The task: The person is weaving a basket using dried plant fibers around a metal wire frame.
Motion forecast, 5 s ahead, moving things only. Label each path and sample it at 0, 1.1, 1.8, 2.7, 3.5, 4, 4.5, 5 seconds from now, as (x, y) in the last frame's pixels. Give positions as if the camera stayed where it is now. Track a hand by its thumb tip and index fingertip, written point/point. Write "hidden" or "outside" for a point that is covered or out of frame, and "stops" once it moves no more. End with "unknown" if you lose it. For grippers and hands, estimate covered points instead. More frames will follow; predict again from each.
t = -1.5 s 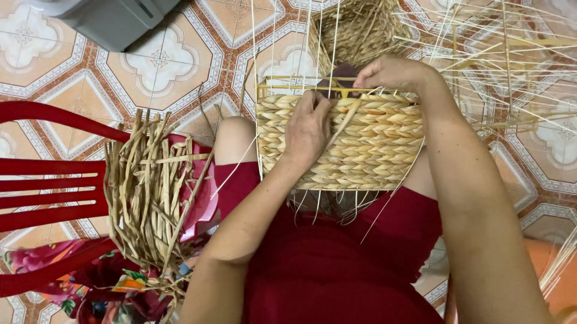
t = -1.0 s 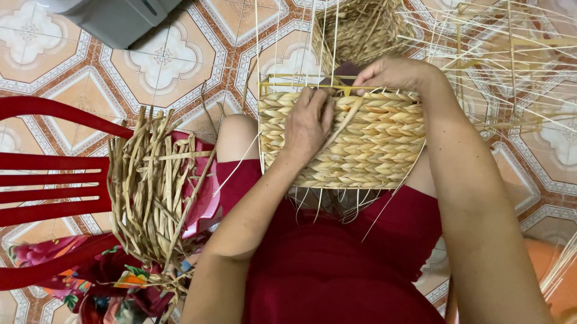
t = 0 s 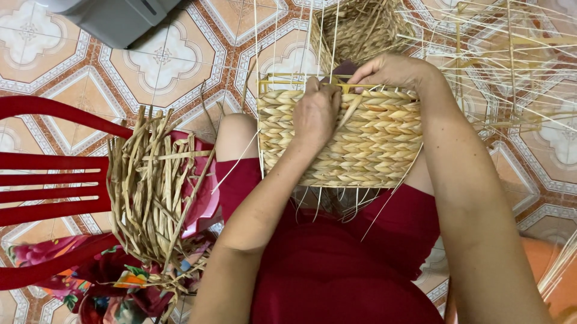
partly woven basket on wire frame: (341, 134) (342, 131) (347, 134) stops
short dried fiber strand: (348, 113) (348, 113) (355, 114) (356, 52) (309, 84) (334, 78) (303, 107) (302, 96)
thin dried fiber strand: (332, 86) (293, 105) (297, 111) (346, 92) (345, 59) (344, 40) (305, 87) (324, 82)
left hand: (337, 94)/(334, 90) (265, 101)/(272, 103) (345, 141)/(354, 94) (356, 95)/(356, 89) (310, 92)/(301, 82) (329, 67)/(328, 60) (294, 93)/(292, 83) (293, 112)/(305, 87)
right hand: (356, 88)/(349, 86) (362, 89)/(362, 87) (396, 84)/(392, 77) (360, 79)/(359, 81) (326, 86)/(329, 87) (345, 78)/(346, 75) (328, 86)/(328, 83) (349, 65)/(347, 71)

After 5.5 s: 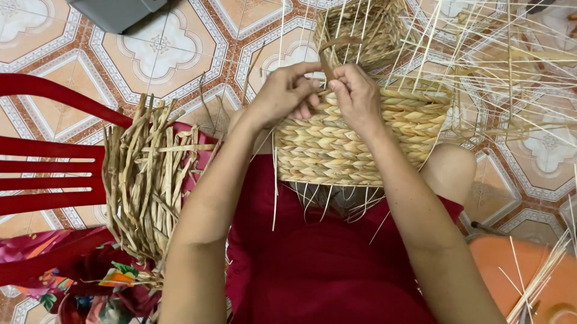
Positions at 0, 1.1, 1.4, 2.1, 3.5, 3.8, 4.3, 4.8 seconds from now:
short dried fiber strand: (326, 54) (316, 86) (297, 78) (325, 86) (285, 117) (285, 117) (285, 117) hidden
thin dried fiber strand: (317, 91) hidden hidden (328, 70) (273, 92) (273, 92) (273, 92) hidden
long pale dried fiber strand: hidden hidden hidden hidden hidden (127, 152) (256, 140) (281, 94)
left hand: (317, 83)/(323, 66) (294, 105)/(303, 88) (301, 82)/(285, 71) (326, 96)/(321, 92) (132, 159)/(121, 160) (128, 157)/(133, 161) (226, 151)/(227, 145) (288, 96)/(288, 87)
right hand: (333, 80)/(335, 81) (343, 69)/(342, 74) (314, 84)/(315, 81) (327, 71)/(323, 73) (361, 123)/(359, 118) (362, 123)/(361, 118) (306, 142)/(309, 122) (342, 86)/(342, 68)

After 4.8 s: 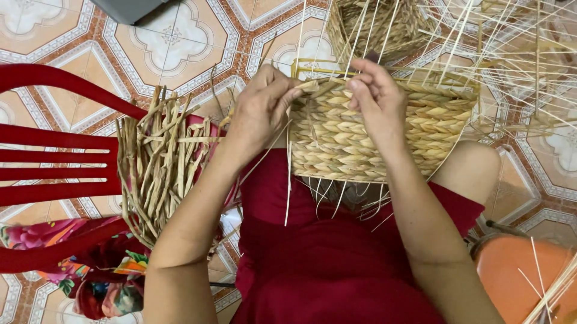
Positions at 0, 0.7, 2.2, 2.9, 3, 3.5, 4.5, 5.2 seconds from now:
thin dried fiber strand: hidden hidden hidden (296, 86) (288, 90) (282, 89) (282, 89) hidden
long pale dried fiber strand: (293, 91) (266, 107) (260, 106) (274, 115) (267, 121) (285, 110) stops
long tan dried fiber strand: hidden hidden hidden hidden hidden (136, 140) (252, 118) (244, 109)
left hand: (300, 92)/(300, 84) (324, 89)/(324, 82) (318, 73)/(309, 71) (286, 89)/(277, 87) (261, 92)/(256, 76) (148, 137)/(147, 138) (223, 125)/(220, 119) (291, 92)/(296, 80)
right hand: (354, 83)/(354, 65) (342, 97)/(346, 98) (329, 71)/(327, 69) (317, 72)/(319, 70) (320, 75)/(321, 69) (356, 100)/(356, 95) (313, 114)/(322, 82) (328, 81)/(331, 64)

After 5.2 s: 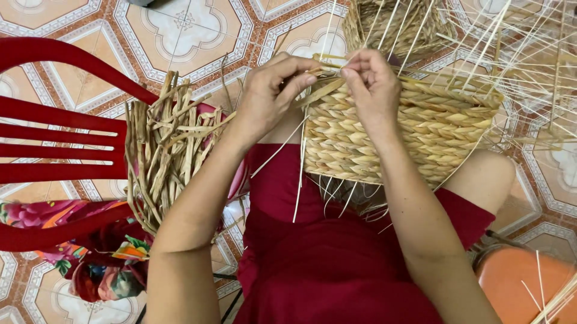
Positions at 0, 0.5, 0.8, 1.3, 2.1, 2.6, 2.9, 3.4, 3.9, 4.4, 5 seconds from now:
long pale dried fiber strand: (316, 95) (316, 95) (316, 95) (317, 90) (267, 50) (271, 61) (271, 55) (276, 58) (271, 56) (267, 44) (306, 54)
long tan dried fiber strand: (261, 95) (249, 82) (252, 81) (252, 93) (296, 93) (306, 100) (305, 103) (297, 109) (297, 116) stops
left hand: (312, 80)/(318, 68) (331, 79)/(332, 74) (333, 80)/(329, 74) (329, 101)/(316, 73) (323, 91)/(305, 79) (318, 71)/(312, 65) (300, 69)/(296, 63) (314, 79)/(314, 79) (322, 86)/(317, 75) (312, 70)/(319, 64) (315, 71)/(318, 73)
right hand: (349, 72)/(353, 54) (349, 94)/(352, 94) (347, 96)/(350, 97) (349, 49)/(349, 52) (326, 65)/(330, 66) (329, 65)/(331, 60) (327, 64)/(331, 59) (326, 66)/(331, 65) (323, 70)/(326, 64) (333, 88)/(325, 67) (351, 83)/(337, 77)

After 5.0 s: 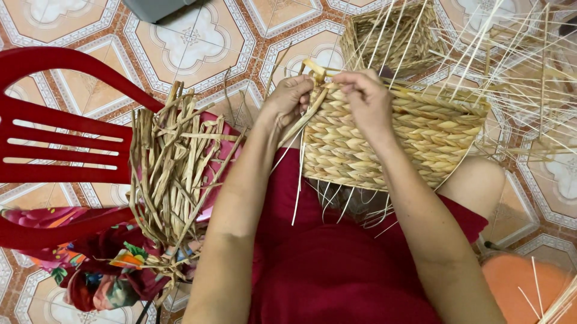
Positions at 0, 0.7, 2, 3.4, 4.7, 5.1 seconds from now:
long pale dried fiber strand: (308, 65) (290, 64) (264, 62) hidden (300, 65) (293, 63)
long tan dried fiber strand: (300, 122) (300, 122) (300, 122) (253, 103) (314, 89) (332, 88)
left hand: (316, 81)/(319, 84) (308, 77)/(310, 82) (220, 30)/(251, 45) (300, 111)/(310, 113) (299, 76)/(302, 85) (310, 80)/(309, 81)
right hand: (350, 93)/(337, 87) (387, 113)/(381, 107) (353, 95)/(345, 91) (303, 72)/(302, 67) (306, 72)/(305, 67) (312, 57)/(303, 55)

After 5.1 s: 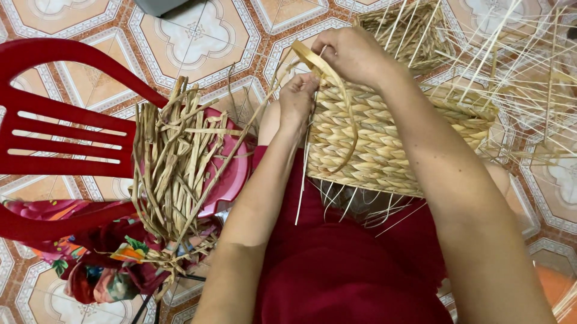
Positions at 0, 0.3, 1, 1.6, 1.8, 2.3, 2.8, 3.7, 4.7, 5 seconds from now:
long pale dried fiber strand: (302, 61) (308, 61) (301, 65) (309, 73) (300, 70) (291, 64) (293, 62) hidden hidden hidden
long tan dried fiber strand: (341, 88) (310, 94) (290, 107) (258, 110) (256, 109) (262, 116) (262, 119) (267, 121) (276, 126) (276, 125)
left hand: (317, 79)/(316, 80) (323, 80)/(326, 79) (327, 83)/(322, 75) (325, 86)/(328, 75) (323, 83)/(324, 73) (313, 75)/(320, 72) (311, 75)/(320, 72) (311, 79)/(314, 76) (314, 75)/(317, 73) (314, 75)/(318, 73)
right hand: (322, 55)/(312, 53) (350, 66)/(345, 71) (370, 83)/(359, 86) (353, 86)/(350, 81) (349, 83)/(350, 81) (340, 39)/(340, 39) (329, 58)/(326, 52) (311, 72)/(314, 63) (331, 102)/(353, 94) (351, 92)/(370, 90)

